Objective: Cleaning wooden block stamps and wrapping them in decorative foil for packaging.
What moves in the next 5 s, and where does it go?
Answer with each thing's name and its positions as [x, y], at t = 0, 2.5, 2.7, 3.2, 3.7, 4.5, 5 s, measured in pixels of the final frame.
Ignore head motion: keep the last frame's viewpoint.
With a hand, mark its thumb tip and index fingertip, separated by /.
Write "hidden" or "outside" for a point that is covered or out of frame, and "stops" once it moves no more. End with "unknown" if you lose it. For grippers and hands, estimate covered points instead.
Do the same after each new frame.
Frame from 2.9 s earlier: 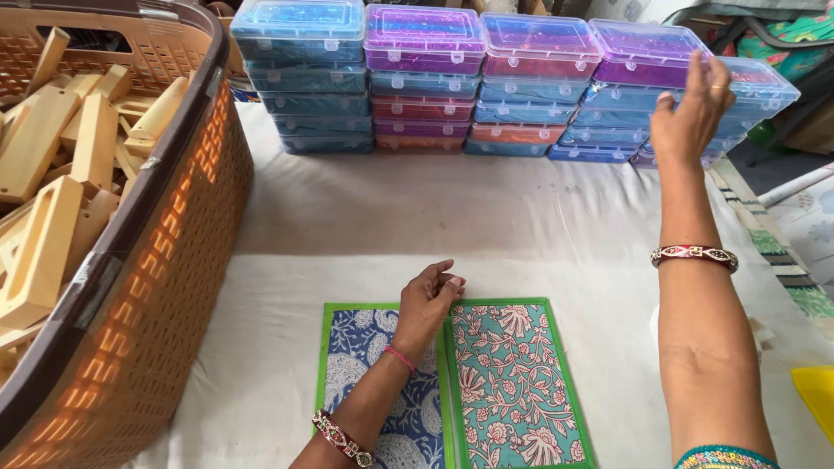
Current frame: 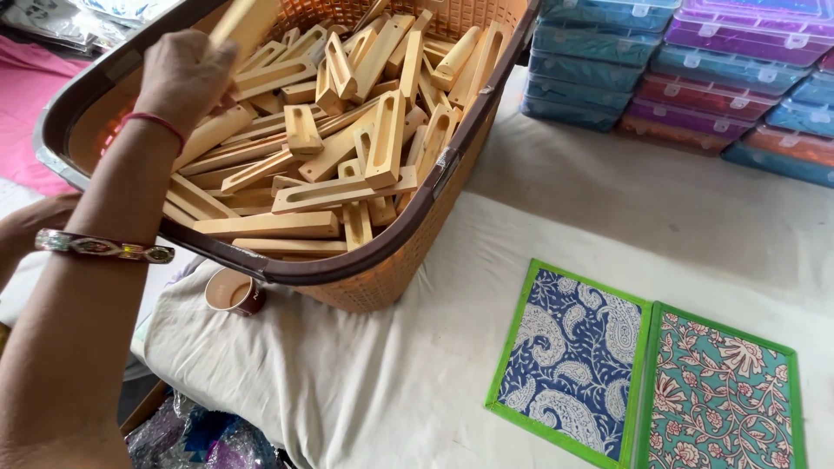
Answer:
slotted wooden block: [240, 26] hidden hidden [693, 245] [633, 257] [638, 345] [643, 341]
slotted wooden block: hidden [280, 172] [246, 174] [787, 413] [721, 351] [746, 340] outside
white cloth: hidden hidden outside outside outside [820, 404] [661, 377]
left hand: [229, 54]/[213, 53] [295, 153]/[280, 134] [275, 131]/[274, 111] [695, 318]/[714, 260] [661, 292]/[641, 247] [624, 354]/[624, 319] [605, 323]/[629, 332]

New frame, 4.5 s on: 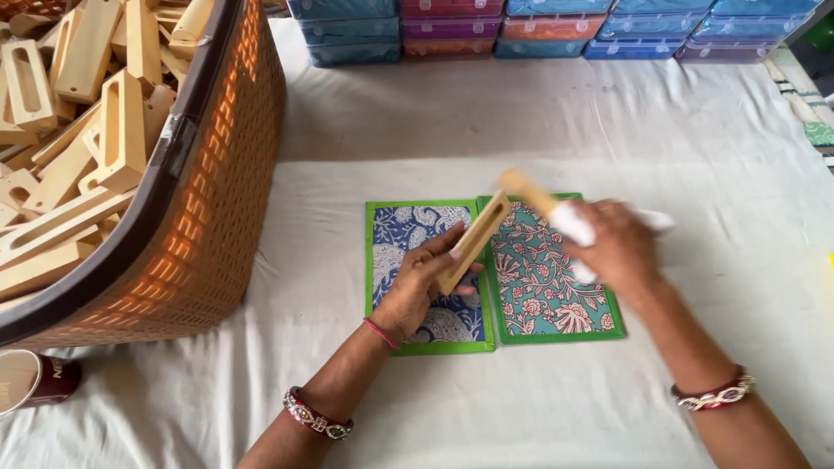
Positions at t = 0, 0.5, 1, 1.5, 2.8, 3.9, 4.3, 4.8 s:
slotted wooden block: [473, 242] [479, 238] [478, 240] [479, 245] [469, 267] [479, 227] [462, 233] [491, 273]
slotted wooden block: [545, 205] [607, 197] stops
white cloth: [602, 232] [491, 260] [521, 233] [536, 225] [511, 218] [510, 249] [498, 249] [525, 233]
left hand: [460, 254]/[459, 226] [443, 235]/[469, 235] [458, 243]/[471, 235] [464, 250]/[476, 237] [452, 238]/[482, 226] [470, 248]/[474, 216] [445, 237]/[463, 227] [470, 252]/[491, 302]
right hand: [564, 247]/[571, 204] [483, 289]/[469, 262] [488, 270]/[477, 249] [511, 257]/[493, 236] [496, 256]/[480, 221] [482, 286]/[470, 265] [497, 298]/[477, 278] [512, 235]/[511, 198]

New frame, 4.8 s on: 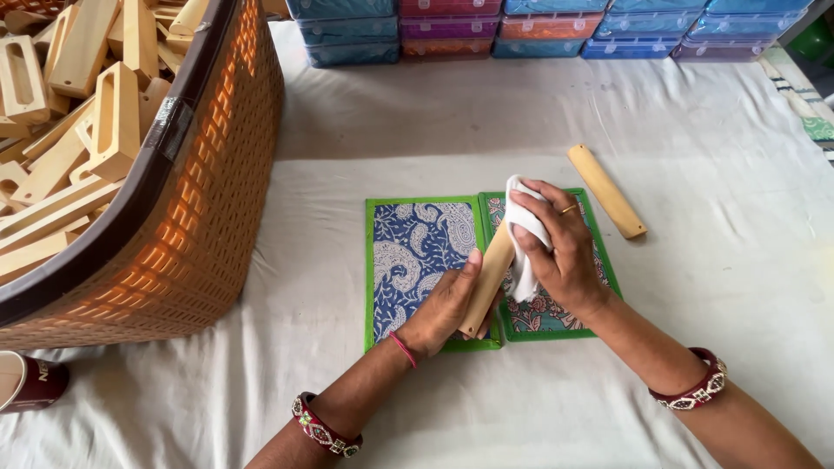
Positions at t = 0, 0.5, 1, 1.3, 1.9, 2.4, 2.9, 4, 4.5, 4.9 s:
slotted wooden block: [491, 272] [470, 249] [497, 273] [473, 260] [453, 234] [472, 237] [492, 241] [494, 240] [449, 242] [471, 259]
white cloth: [525, 232] [480, 241] [543, 241] [508, 236] [467, 291] [505, 260] [547, 242] [524, 253] [484, 304] [486, 276]
left hand: [471, 251]/[492, 302] [429, 238]/[469, 256] [483, 259]/[496, 283] [462, 244]/[480, 260] [426, 232]/[458, 249] [483, 265]/[484, 287] [484, 267]/[476, 236] [483, 257]/[489, 254] [439, 229]/[457, 227] [456, 241]/[472, 222]
right hand: [512, 234]/[511, 197] [465, 321]/[454, 287] [549, 213]/[546, 199] [493, 252]/[494, 213] [472, 333]/[444, 317] [497, 277]/[490, 251] [553, 216]/[551, 199] [506, 269]/[500, 247] [481, 330]/[461, 310] [489, 287]/[468, 269]

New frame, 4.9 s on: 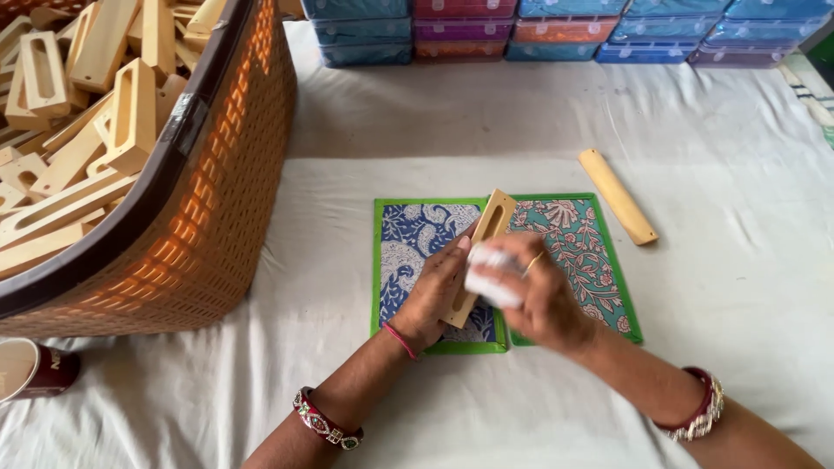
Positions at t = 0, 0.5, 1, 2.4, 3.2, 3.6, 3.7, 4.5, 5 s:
slotted wooden block: [480, 258] [488, 273] [418, 234] [401, 234] stops
slotted wooden block: [618, 197] [618, 197] [618, 198] [536, 268] [532, 262] [523, 256] [521, 254] [512, 254] [518, 249]
white cloth: [494, 275] [511, 254] [629, 215] [573, 267] [503, 286] [564, 266] [544, 267] [538, 245] [580, 223]
left hand: [464, 240]/[481, 222] [479, 249]/[496, 237] [417, 225]/[409, 210] [486, 288]/[487, 239] [483, 290]/[482, 256] [489, 287]/[480, 255] [488, 287]/[481, 256] [486, 285]/[473, 253] [487, 284]/[472, 246]
right hand: [497, 287]/[476, 268] [513, 273]/[496, 249] [620, 210]/[637, 176] [551, 274]/[534, 244] [492, 299]/[484, 270] [555, 267]/[555, 246] [539, 271]/[541, 247] [518, 267]/[515, 230] [569, 238]/[553, 229]

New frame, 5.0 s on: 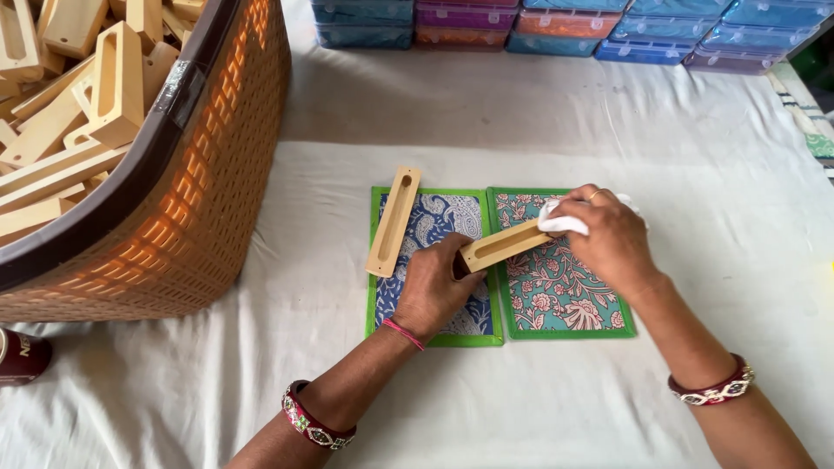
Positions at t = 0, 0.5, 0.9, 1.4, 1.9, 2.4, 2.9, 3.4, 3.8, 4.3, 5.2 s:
slotted wooden block: [512, 241] [512, 244] [512, 246] [516, 245] [505, 235] [507, 235] [507, 224] [514, 219] [512, 230] [505, 221] [509, 231]
white cloth: [573, 216] [536, 253] [557, 222] [509, 248] [580, 207] [504, 242] [551, 217] [489, 241] [552, 205] [554, 201] [538, 225]
left hand: [480, 275]/[466, 237] [479, 279]/[470, 253] [479, 280]/[469, 255] [467, 281]/[466, 218] [469, 237]/[468, 257] [478, 275]/[473, 237] [484, 267]/[468, 226] [476, 266]/[462, 242] [478, 269]/[473, 241] [479, 248]/[470, 237] [466, 264]/[485, 232]
right hand: [562, 231]/[546, 221] [508, 267]/[501, 253] [545, 236]/[537, 222] [499, 285]/[479, 275] [573, 215]/[560, 196] [487, 289]/[463, 257] [561, 220]/[543, 194] [501, 262]/[478, 236] [549, 228]/[535, 201] [554, 227]/[541, 190] [552, 237]/[525, 220]

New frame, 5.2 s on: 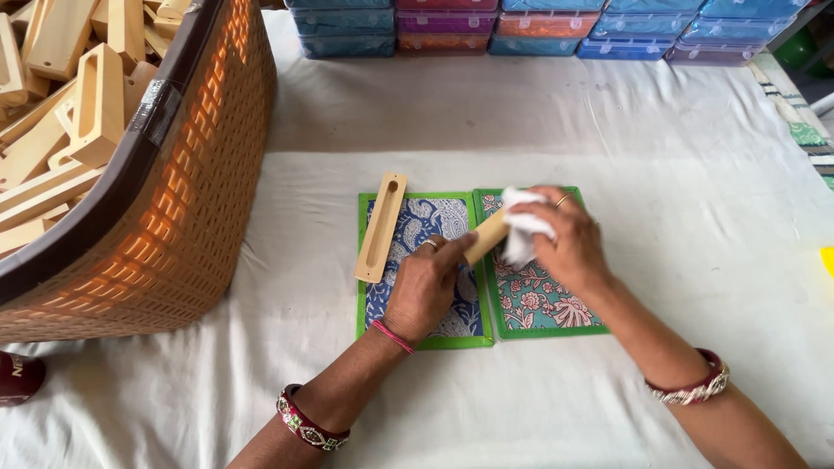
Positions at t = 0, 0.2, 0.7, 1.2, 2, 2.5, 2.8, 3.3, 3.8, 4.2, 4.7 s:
slotted wooden block: [495, 229] [500, 232] [491, 242] [493, 242] [488, 247] [497, 250] [496, 247] [495, 242] [482, 243] [487, 247] [500, 249]
white cloth: [525, 223] [551, 205] [521, 212] [543, 216] [533, 230] [503, 255] [559, 228] [492, 255] [535, 219] [551, 226] [502, 257]
left hand: [455, 264]/[471, 231] [459, 270]/[479, 238] [482, 281]/[466, 222] [469, 270]/[459, 220] [481, 273]/[458, 224] [471, 282]/[475, 219] [473, 283]/[470, 217] [471, 278]/[452, 204] [467, 268]/[436, 198] [472, 274]/[449, 202] [465, 288]/[467, 210]
right hand: [539, 234]/[511, 218] [559, 215]/[540, 191] [525, 238]/[507, 210] [543, 229]/[533, 211] [525, 248]/[518, 230] [484, 282]/[481, 263] [529, 250]/[526, 231] [477, 286]/[466, 259] [527, 238]/[517, 218] [530, 239]/[529, 232] [481, 283]/[474, 270]

